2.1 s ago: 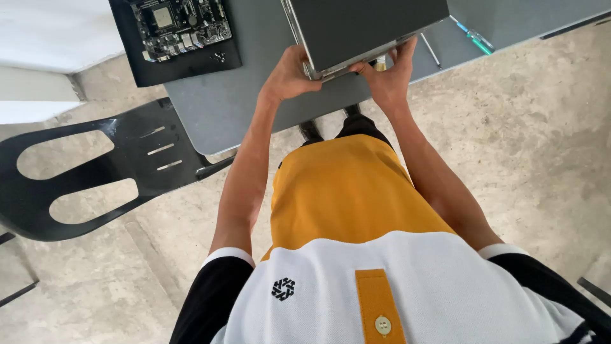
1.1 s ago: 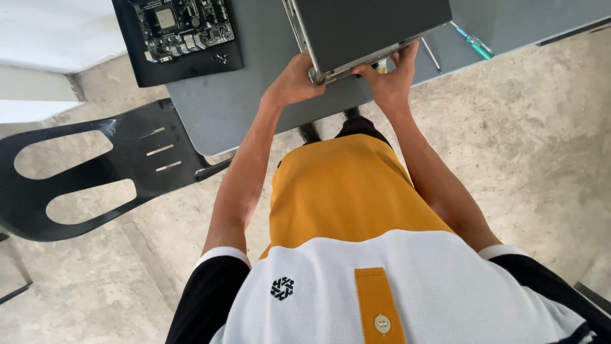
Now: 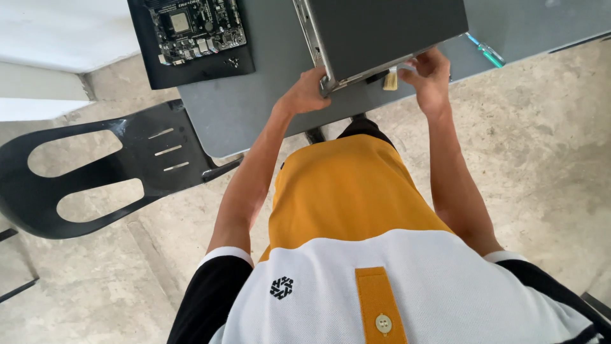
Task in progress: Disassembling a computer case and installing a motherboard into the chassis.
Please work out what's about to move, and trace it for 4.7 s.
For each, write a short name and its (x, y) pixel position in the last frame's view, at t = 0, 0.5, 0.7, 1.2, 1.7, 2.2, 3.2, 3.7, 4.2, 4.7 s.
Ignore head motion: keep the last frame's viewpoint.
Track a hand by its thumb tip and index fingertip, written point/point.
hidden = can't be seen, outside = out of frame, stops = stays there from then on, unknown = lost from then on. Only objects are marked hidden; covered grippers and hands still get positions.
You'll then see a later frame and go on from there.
black computer case: (384, 36) (356, 42) stops
black case side panel: hidden hidden hidden outside outside outside outside (136, 137) (133, 160) (74, 187)
left hand: (327, 96)/(337, 84) (261, 35)/(264, 21) outside (261, 33)/(261, 24) (263, 67)/(269, 53) outside unknown
right hand: (396, 71)/(402, 47) (427, 41)/(417, 38) (413, 36)/(407, 33) outside outside outside outside unknown

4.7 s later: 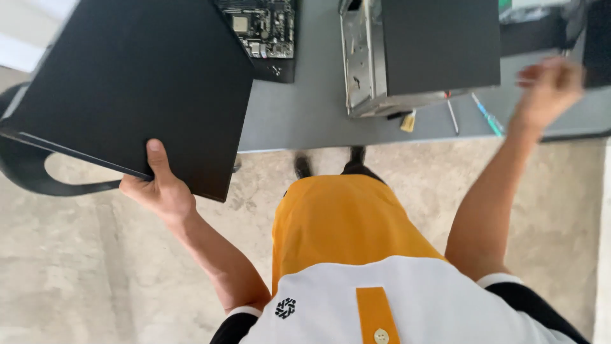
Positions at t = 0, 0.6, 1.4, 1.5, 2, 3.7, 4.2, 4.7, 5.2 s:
black computer case: (425, 53) (425, 53) (425, 53) (425, 53) (425, 53) (425, 53) (412, 59) (406, 57) (398, 65)
black case side panel: (138, 96) (232, 90) (257, 147) (257, 156) (253, 162) (173, 200) (166, 192) (137, 187) (132, 178)
blue-handled paintbrush: (409, 121) (426, 114) (513, 88) stops
orange and black screwdriver: (452, 110) (452, 110) (443, 71) (450, 71) (461, 87) (520, 74) stops
long green-handled screwdriver: (487, 115) (487, 115) (487, 94) (488, 96) (518, 105) (550, 65) stops
left hand: (150, 140)/(169, 146) (220, 132)/(215, 134) (263, 189)/(246, 198) (263, 196)/(244, 215) (254, 200)/(236, 218) (170, 230)/(167, 236) (159, 227)/(159, 233) (130, 218)/(130, 222) (130, 212)/(124, 218)
right hand: (555, 59)/(546, 61) (420, 125)/(425, 121) (433, 92)/(443, 67) (446, 88)/(456, 68) (470, 110)/(469, 89) unknown

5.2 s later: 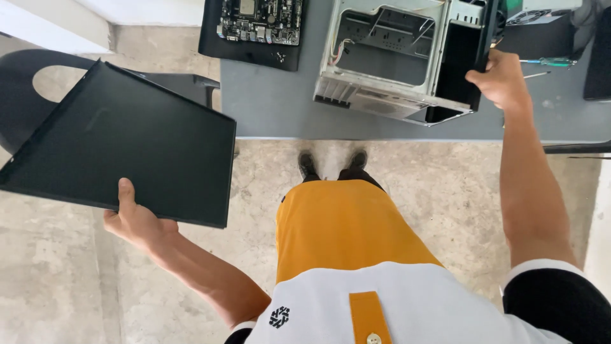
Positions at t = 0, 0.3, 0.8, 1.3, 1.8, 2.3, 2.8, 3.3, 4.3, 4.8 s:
black computer case: (406, 57) (404, 59) outside stops
black case side panel: (129, 148) (141, 135) (246, 57) (447, 64) (416, 56) (395, 128) (338, 103) (399, 59) (407, 29) (413, 25)
left hand: (124, 182)/(118, 189) (139, 171)/(140, 164) (245, 100)/(226, 146) (370, 112)/(378, 53) (334, 77)/(317, 95) (279, 124)/(279, 129) (309, 63)/(290, 71) (326, 57)/(320, 50) (329, 37)/(321, 29) (332, 35)/(323, 29)
right hand: (472, 73)/(484, 72) (462, 78)/(459, 68) (531, 68)/(480, 31) (550, 38)/(555, 47) (499, 56)/(491, 48) (453, 143)/(463, 134) (395, 128)/(399, 122) (469, 61)/(478, 61) (455, 44)/(482, 24) (449, 74)/(493, 33)

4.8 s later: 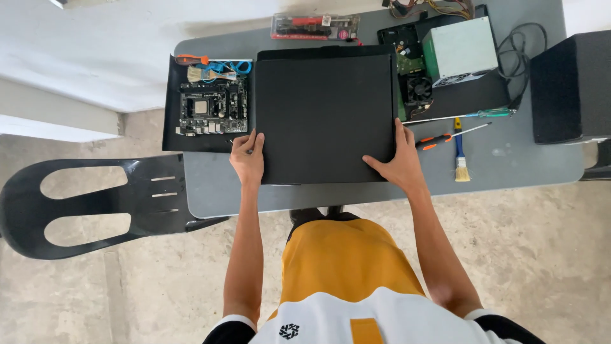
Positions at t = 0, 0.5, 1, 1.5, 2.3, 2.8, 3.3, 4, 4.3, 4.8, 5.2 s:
black case side panel: (326, 119) (326, 118) (328, 120) (327, 121) (323, 120) (320, 143) (322, 152) (321, 148) (320, 131) (314, 130) (314, 130)
left hand: (260, 134)/(253, 129) (257, 124)/(252, 119) (260, 120)/(257, 119) (260, 122)/(256, 114) (289, 188)/(261, 148) (278, 182)/(263, 144) (282, 180)/(263, 147) (279, 172)/(258, 151) (241, 170)/(244, 159) (233, 148)/(234, 146) (235, 145)/(235, 140)
right hand: (362, 159)/(398, 118) (374, 146)/(404, 120) (376, 146)/(402, 124) (369, 160)/(403, 127) (377, 190)/(403, 146) (379, 183)/(394, 142) (381, 172)/(403, 162) (369, 172)/(401, 162) (376, 171)/(407, 165) (381, 178)/(410, 169) (377, 179)/(407, 173)

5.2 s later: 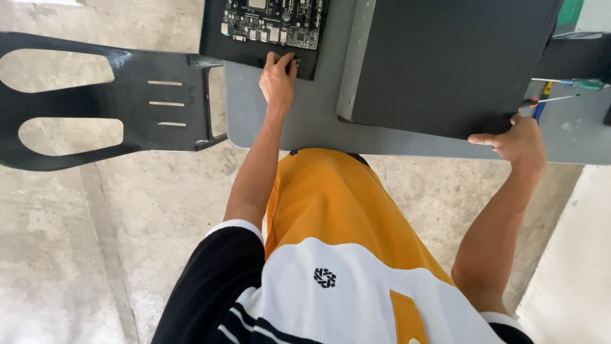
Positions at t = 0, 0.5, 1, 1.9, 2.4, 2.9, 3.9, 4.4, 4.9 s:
small metal screw: hidden hidden hidden hidden hidden hidden (271, 51) (296, 73) (332, 148)
left hand: (292, 58)/(293, 51) (282, 46)/(286, 51) (288, 46)/(293, 50) (296, 53)/(301, 45) (265, 55)/(266, 49) (274, 55)/(281, 47) (270, 54)/(271, 49) (295, 75)/(295, 70) (335, 151)/(329, 144)
right hand: (468, 138)/(501, 136) (470, 137)/(500, 135) (467, 138)/(500, 137) (466, 137)/(496, 133) (470, 138)/(498, 132) (472, 139)/(502, 130) (471, 136)/(499, 131) (483, 135)/(507, 117) (530, 91)/(531, 105)

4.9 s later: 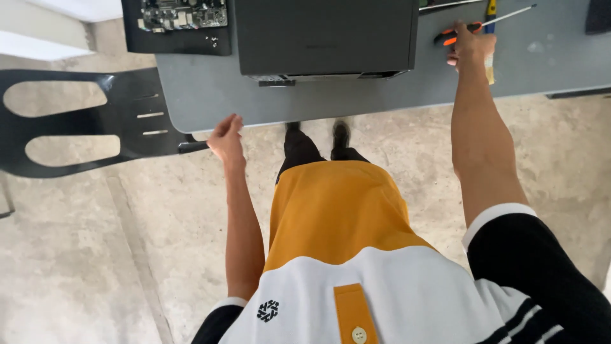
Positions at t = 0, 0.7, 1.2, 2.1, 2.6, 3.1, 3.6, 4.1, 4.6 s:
orange and black screwdriver: (480, 26) (403, 162) (370, 173) (379, 135) (381, 132) (381, 132) (383, 132) (384, 128) (396, 124)
small metal screw: (236, 117) (382, 111) (346, 126) (379, 72) (380, 71) (382, 72) hidden hidden hidden
left hand: (237, 118)/(234, 114) (379, 105)/(378, 101) (347, 123)/(346, 118) (379, 72)/(383, 69) (378, 73)/(384, 70) (381, 73)/(386, 72) (386, 90)/(394, 86) (395, 84)/(388, 88) (402, 85)/(395, 88)
right hand: (455, 19)/(466, 36) (407, 179)/(401, 165) (370, 187)/(370, 170) (373, 150)/(383, 139) (374, 150)/(386, 138) (374, 149)/(385, 138) (394, 144)/(387, 136) (395, 154)/(384, 148) (390, 156)/(410, 151)

